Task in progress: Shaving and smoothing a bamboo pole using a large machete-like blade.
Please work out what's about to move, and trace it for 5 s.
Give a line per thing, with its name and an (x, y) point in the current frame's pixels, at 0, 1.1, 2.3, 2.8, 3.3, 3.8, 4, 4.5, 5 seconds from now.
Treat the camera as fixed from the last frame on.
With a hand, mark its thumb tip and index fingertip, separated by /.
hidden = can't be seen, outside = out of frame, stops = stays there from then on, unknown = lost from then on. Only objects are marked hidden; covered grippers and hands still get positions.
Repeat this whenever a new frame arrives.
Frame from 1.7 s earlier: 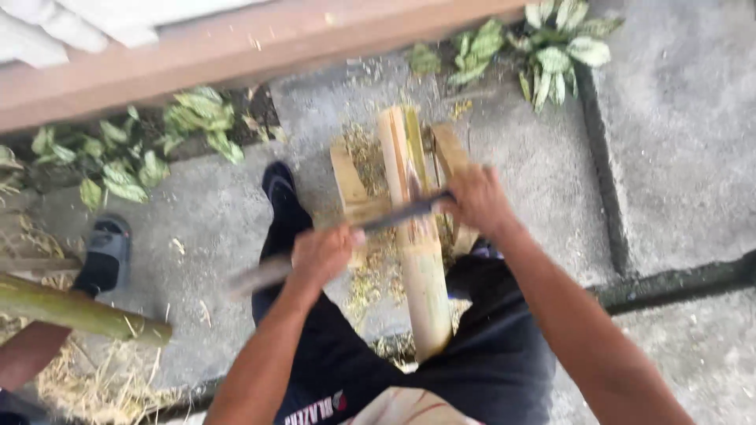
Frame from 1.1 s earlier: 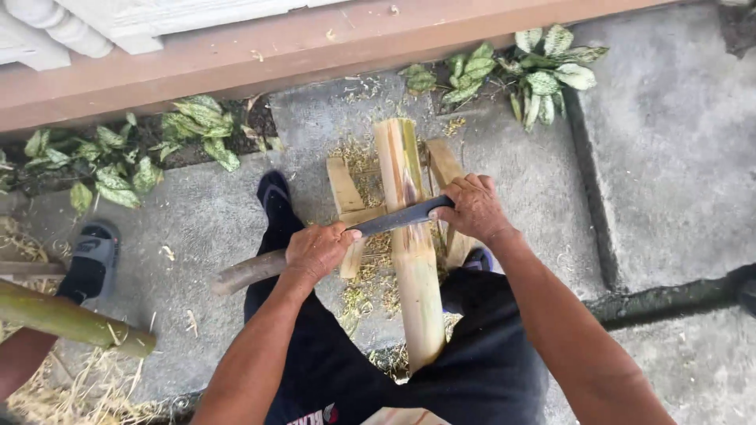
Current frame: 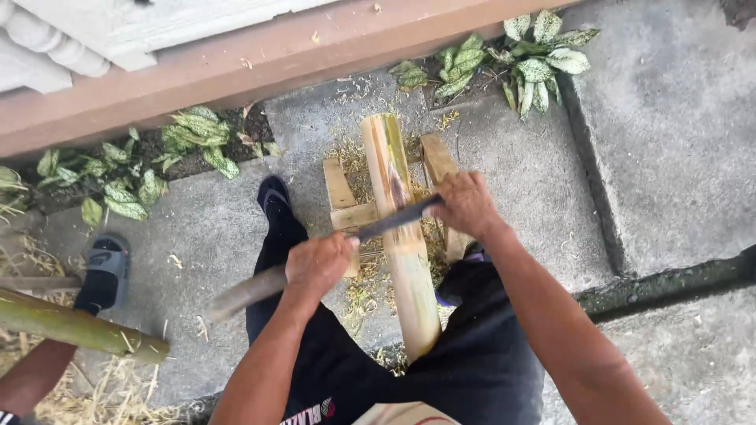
machete with wooden handle: (354, 236) (359, 268) (357, 243) (351, 234) (312, 271) (257, 336) (271, 316) (328, 316) (375, 261)
left hand: (355, 242)/(339, 248) (362, 263)/(345, 273) (358, 246)/(344, 249) (354, 245)/(341, 253) (301, 293)/(293, 312) (261, 369)/(270, 389) (276, 352)/(281, 367) (345, 312)/(338, 302) (352, 277)/(342, 269)
right hand: (429, 214)/(436, 200) (433, 245)/(445, 228) (433, 230)/(444, 212) (433, 230)/(441, 209) (425, 247)/(431, 221) (445, 242)/(458, 220) (414, 244)/(434, 217) (457, 215)/(443, 227) (477, 219)/(469, 229)

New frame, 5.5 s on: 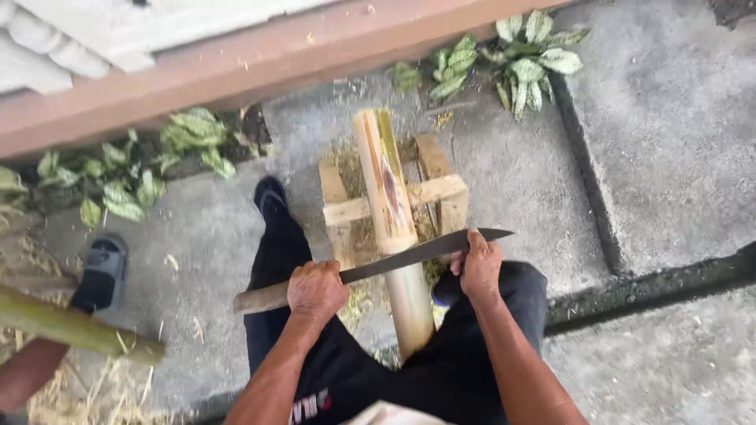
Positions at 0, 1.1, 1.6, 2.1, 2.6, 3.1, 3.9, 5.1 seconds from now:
machete with wooden handle: (372, 269) (373, 242) (362, 275) (371, 265) (373, 266) (314, 245) (295, 298) (282, 284)
left hand: (336, 276)/(332, 271) (343, 304)/(338, 290) (345, 285)/(338, 282) (347, 277)/(340, 272) (341, 272)/(334, 248) (298, 291)/(293, 296) (283, 347)/(283, 353) (270, 324)/(277, 337)
right hand: (474, 224)/(462, 240) (477, 243)/(464, 249) (456, 254)/(450, 259) (472, 222)/(465, 236) (478, 210)/(474, 206) (393, 267)/(417, 234) (420, 267)/(428, 256) (485, 271)/(487, 250)

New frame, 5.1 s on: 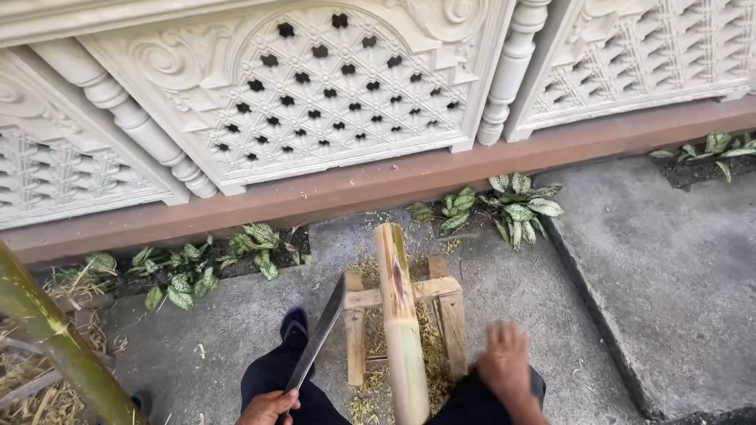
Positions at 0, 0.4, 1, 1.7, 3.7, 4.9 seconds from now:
machete with wooden handle: (311, 352) (309, 357) (313, 362) (306, 362) (339, 314) (357, 266)
left hand: (293, 388)/(296, 407) (288, 393)/(291, 410) (299, 395)/(302, 416) (297, 389)/(302, 409) (317, 342)/(312, 362) (358, 263)/(348, 275)
right hand: (490, 343)/(490, 324) (492, 373)/(514, 357) (509, 367)/(524, 357) (502, 359)/(512, 352) (380, 386)/(369, 364) (407, 252)/(425, 238)

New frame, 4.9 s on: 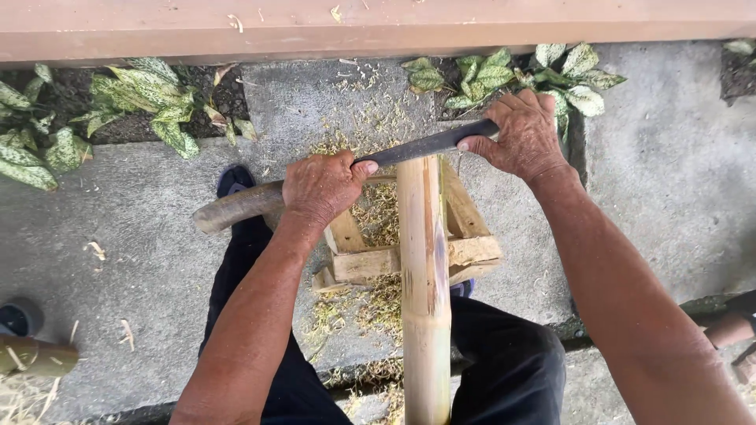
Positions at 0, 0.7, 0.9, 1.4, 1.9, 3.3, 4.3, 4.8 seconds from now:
machete with wooden handle: (369, 163) (367, 271) (368, 306) (372, 149) (378, 140) (372, 168) (369, 161) (363, 217)
left hand: (375, 165)/(349, 175) (372, 278)/(342, 283) (370, 307)/(341, 310) (366, 159)/(340, 174) (379, 150)/(350, 164) (370, 177)/(342, 196) (366, 182)/(341, 198) (365, 222)/(335, 234)
right hand: (459, 155)/(489, 128) (453, 262)/(481, 243) (455, 299)/(476, 271) (452, 136)/(482, 116) (464, 133)/(485, 115) (456, 158)/(480, 142) (453, 164)/(476, 148) (452, 206)/(477, 193)

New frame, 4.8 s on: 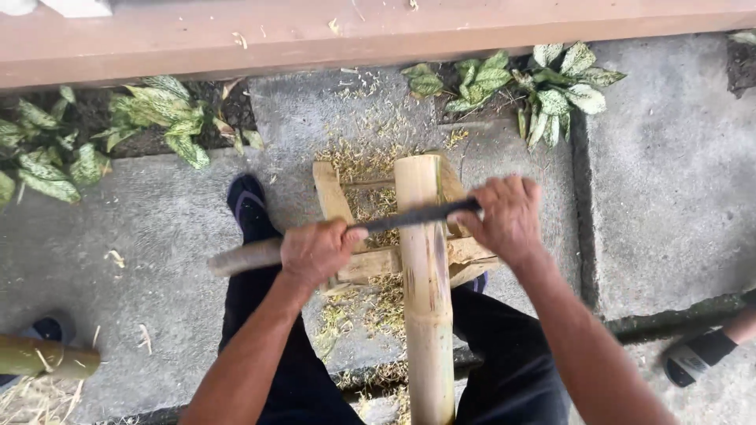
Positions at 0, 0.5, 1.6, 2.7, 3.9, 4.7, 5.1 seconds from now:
machete with wooden handle: (364, 227) (356, 250) (367, 231) (356, 272) (361, 231) (381, 245) (379, 257)
left hand: (366, 232)/(338, 244) (349, 257)/(324, 267) (361, 234)/(332, 244) (345, 280)/(321, 285) (349, 252)/(328, 259) (364, 253)/(344, 255) (369, 255)/(344, 259)
right hand: (450, 216)/(474, 202) (449, 250)/(473, 229) (462, 222)/(486, 210) (439, 264)/(463, 244) (449, 220)/(469, 197) (462, 232)/(480, 206) (467, 219)/(481, 198)

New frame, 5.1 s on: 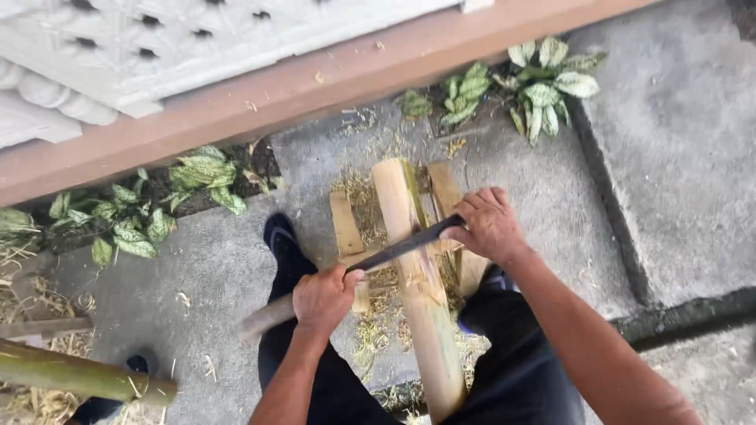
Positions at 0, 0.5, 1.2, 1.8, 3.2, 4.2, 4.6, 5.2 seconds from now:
machete with wooden handle: (371, 262) (369, 233) (394, 307) (379, 277) (378, 282) (374, 295) (361, 269) (354, 285)
left hand: (360, 260)/(342, 268) (365, 244)/(346, 252) (386, 318)/(367, 323) (372, 273)/(355, 281) (370, 288)/(356, 291) (367, 306)/(349, 316) (354, 283)/(338, 292) (345, 295)/(331, 306)
right hand: (446, 219)/(457, 199) (446, 210)/(462, 190) (469, 291)/(481, 263) (448, 249)/(460, 223) (440, 259)/(460, 236) (439, 271)/(448, 245) (429, 248)/(439, 227) (420, 255)/(425, 232)

